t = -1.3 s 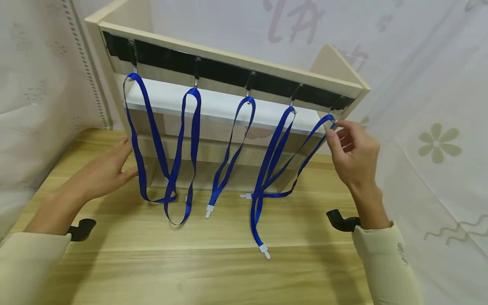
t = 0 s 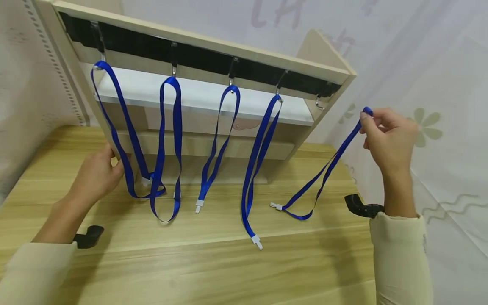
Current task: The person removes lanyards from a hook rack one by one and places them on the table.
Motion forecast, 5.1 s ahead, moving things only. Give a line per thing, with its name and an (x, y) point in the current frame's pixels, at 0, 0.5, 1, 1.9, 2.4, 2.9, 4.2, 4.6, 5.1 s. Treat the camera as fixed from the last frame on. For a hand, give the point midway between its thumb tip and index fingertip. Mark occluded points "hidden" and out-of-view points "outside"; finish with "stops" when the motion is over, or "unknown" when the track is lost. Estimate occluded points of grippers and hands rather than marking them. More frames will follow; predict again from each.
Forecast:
blue lanyard with white clip: (326, 172) (339, 147) (321, 179) (312, 174) (307, 178) (311, 181) stops
blue lanyard with white clip: (251, 165) (251, 165) (251, 165) (251, 165) (251, 165) (251, 165) (259, 170) (285, 171) (297, 173)
right hand: (360, 117) (379, 125) (333, 176) (318, 169) (309, 186) (317, 166) (274, 111) (317, 114) (343, 134)

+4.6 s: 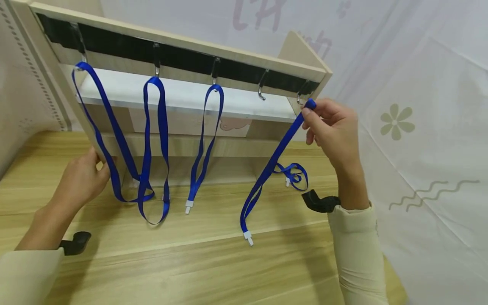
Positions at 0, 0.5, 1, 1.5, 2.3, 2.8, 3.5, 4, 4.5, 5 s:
blue lanyard with white clip: (270, 167) (283, 170) (304, 182) (291, 208) (274, 198) (272, 204) (273, 206) (269, 212) (269, 212) hidden
right hand: (298, 112) (325, 131) (336, 155) (297, 196) (281, 181) (276, 214) (270, 196) (246, 169) (216, 109) (207, 102)

